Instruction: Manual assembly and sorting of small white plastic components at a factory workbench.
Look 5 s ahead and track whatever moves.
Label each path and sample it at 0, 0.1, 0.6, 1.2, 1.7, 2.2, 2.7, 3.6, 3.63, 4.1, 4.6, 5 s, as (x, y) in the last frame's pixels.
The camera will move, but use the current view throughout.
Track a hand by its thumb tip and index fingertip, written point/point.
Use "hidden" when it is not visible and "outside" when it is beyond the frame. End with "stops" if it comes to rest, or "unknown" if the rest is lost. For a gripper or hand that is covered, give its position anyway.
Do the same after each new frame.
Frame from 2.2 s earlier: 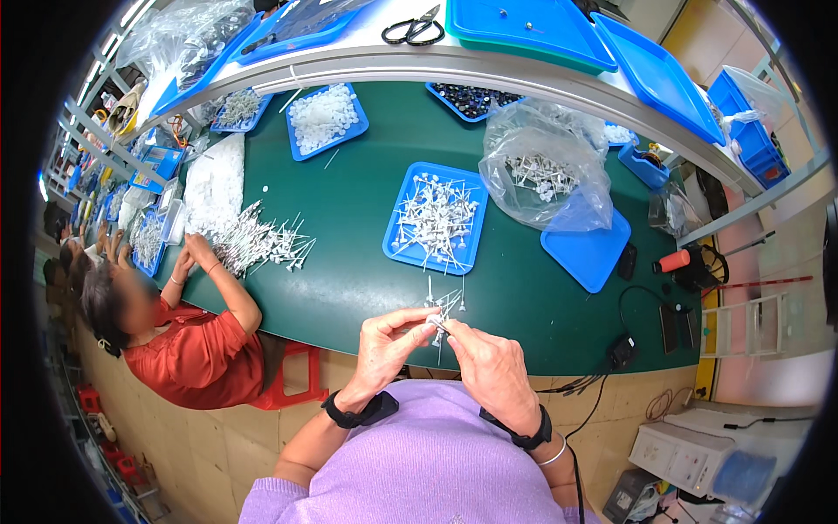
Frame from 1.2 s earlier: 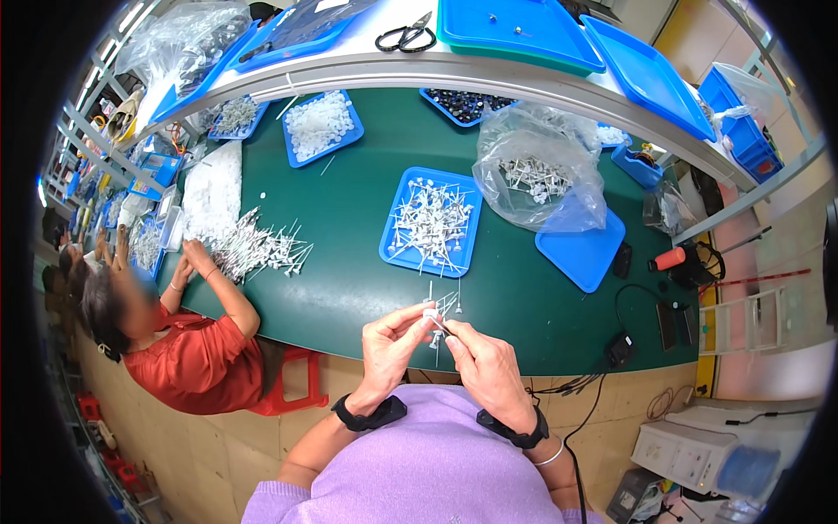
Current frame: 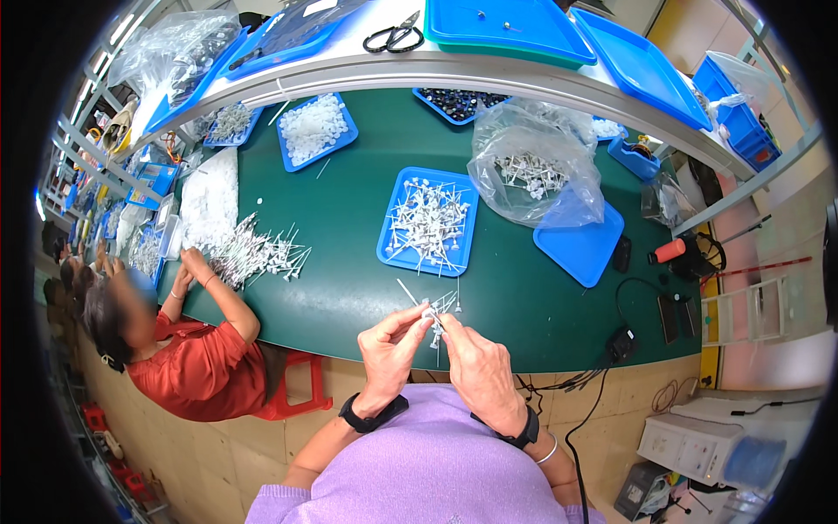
metal tweezers: (441, 326) (441, 326) (444, 330) (445, 331) (479, 337) (499, 346) (506, 344) (435, 340) stops
white plastic stem with round head: (457, 304) (457, 304) (457, 304) (457, 304) (457, 304) (457, 304) (448, 310) (423, 327) stops
left hand: (426, 323)/(424, 304) (426, 323)/(424, 304) (426, 323)/(428, 308) (425, 321)/(427, 310) (426, 293)/(427, 291) (433, 310)/(434, 307) (458, 312)/(460, 309) (424, 338)/(422, 315) (424, 338)/(422, 315) (428, 339)/(428, 320) unknown
right hand: (447, 339)/(446, 315) (447, 339)/(445, 316) (448, 336)/(437, 329) (449, 337)/(433, 335) (487, 344)/(473, 339) (504, 353)/(493, 348) (513, 354)/(504, 349) (444, 349)/(434, 323) stops

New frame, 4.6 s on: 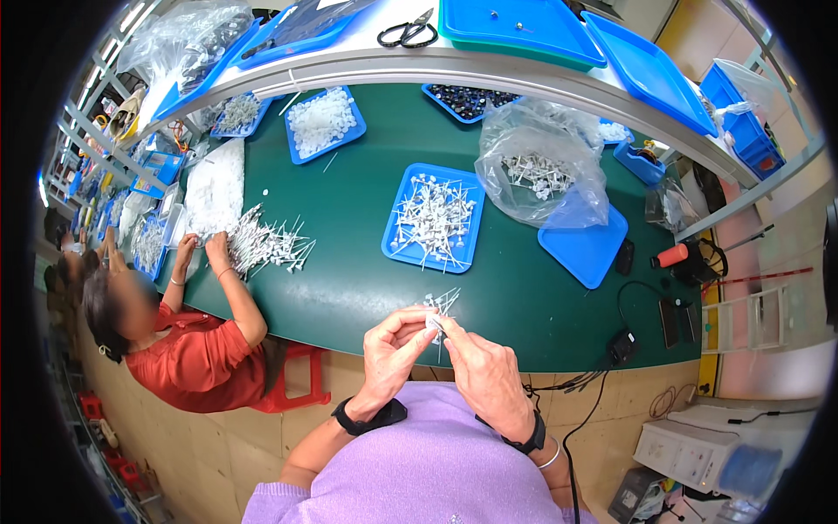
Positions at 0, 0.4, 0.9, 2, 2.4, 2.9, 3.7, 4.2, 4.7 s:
white plastic stem with round head: (434, 321) (433, 320) (430, 316) (431, 306) stops
right hand: (450, 346)/(445, 318) (450, 345)/(445, 316) (451, 339)/(444, 323) (455, 333)/(452, 319) (454, 333)/(453, 317) (450, 333)/(437, 330) (454, 332)/(437, 341) (458, 331)/(436, 339) (465, 335)/(445, 340)

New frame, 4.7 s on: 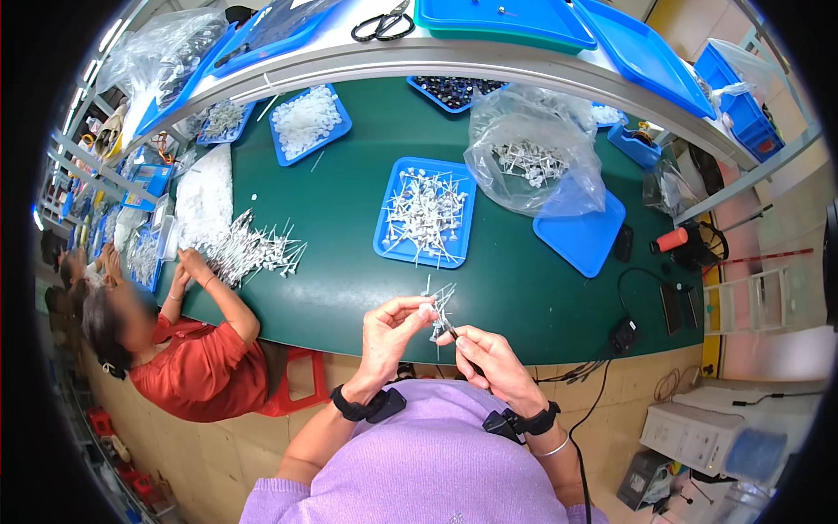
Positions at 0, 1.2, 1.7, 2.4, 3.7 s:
metal tweezers: (453, 333) (488, 352) (452, 346) (438, 345) (440, 346)
left hand: (426, 310)/(430, 299) (439, 329)/(430, 330) (435, 338)/(434, 330) (426, 347)/(424, 331) (428, 347)/(423, 333)
right hand: (459, 337)/(440, 342) (493, 358)/(477, 359) (457, 358)/(455, 334) (452, 359)/(439, 332) (452, 358)/(442, 332)

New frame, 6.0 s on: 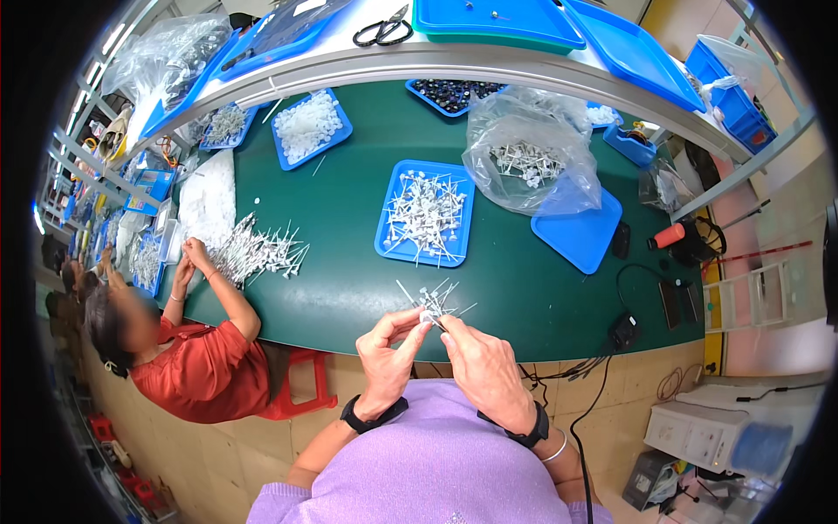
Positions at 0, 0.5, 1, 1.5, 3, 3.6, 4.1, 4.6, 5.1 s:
metal tweezers: (441, 326) (443, 330) (444, 336) (463, 335) (446, 321) (441, 321) stops
left hand: (425, 326)/(419, 309) (428, 328)/(423, 309) (427, 331)/(428, 314) (424, 310)/(428, 302) (411, 314)/(409, 314) (420, 323)/(422, 305) stops
right hand: (446, 338)/(447, 322) (449, 340)/(445, 324) (452, 336)/(430, 346) (469, 343)/(459, 337) (451, 332)/(445, 313) (451, 334)/(441, 306) (452, 333)/(441, 305) (453, 339)/(440, 306) (446, 335)/(440, 308)

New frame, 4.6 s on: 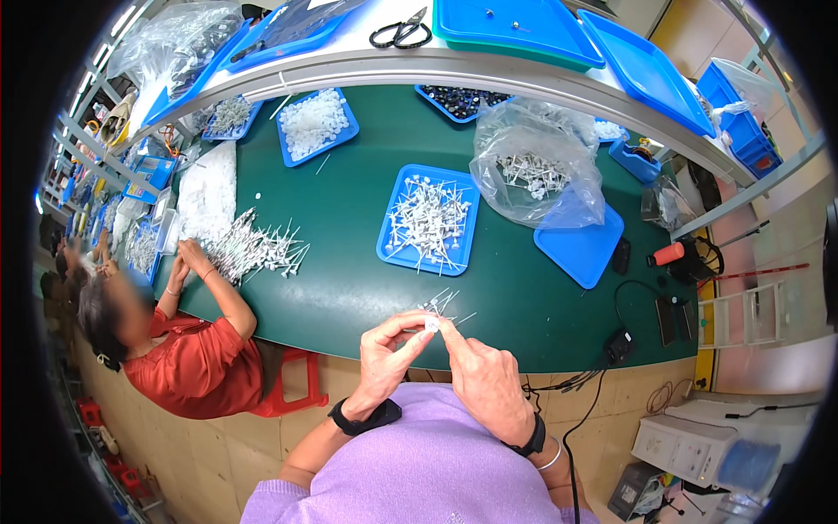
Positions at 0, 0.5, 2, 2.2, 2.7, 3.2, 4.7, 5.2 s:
metal tweezers: (443, 333) (443, 335) (445, 333) (446, 334) (445, 335) (446, 337) (449, 343) (463, 346)
right hand: (455, 352)/(445, 319) (449, 348)/(444, 321) (449, 343)/(444, 325) (452, 344)/(448, 325) (450, 348)/(447, 328) (451, 348)/(448, 330) (453, 347)/(434, 350) (472, 355)/(464, 343)

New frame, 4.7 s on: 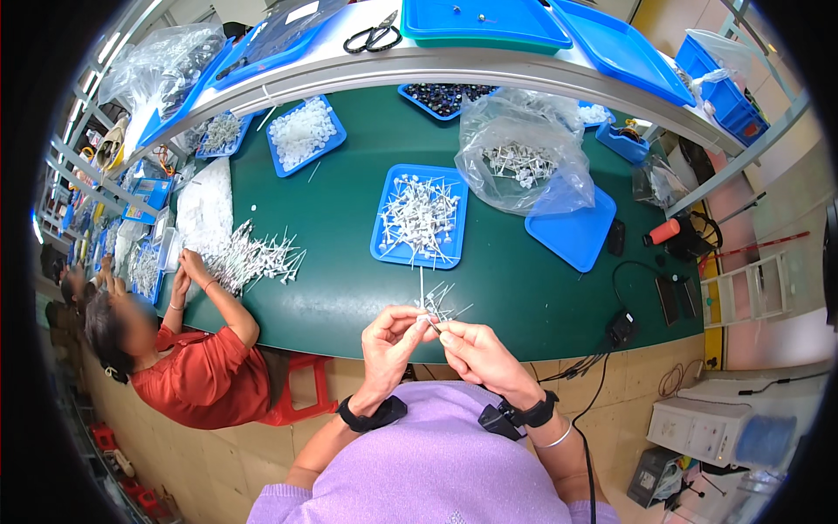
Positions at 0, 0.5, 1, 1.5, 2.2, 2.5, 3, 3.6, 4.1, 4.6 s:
metal tweezers: (440, 330) (456, 333) (485, 336) (472, 339) (435, 332) (435, 331) (433, 329) (429, 324) stops
left hand: (424, 324)/(422, 310) (420, 315)/(424, 305) (404, 260)/(394, 239) (414, 324)/(411, 313) (425, 332)/(425, 316) (422, 331)/(425, 314) (419, 327)/(422, 314) (417, 322)/(417, 308) unknown
right hand: (444, 333)/(426, 339) (464, 341)/(456, 331) (492, 346)/(482, 338) (480, 349)/(473, 342) (441, 340)/(437, 324) (446, 343)/(437, 322) (444, 342)/(433, 315) (437, 338)/(429, 308) (437, 338)/(427, 309) (439, 333)/(438, 322)

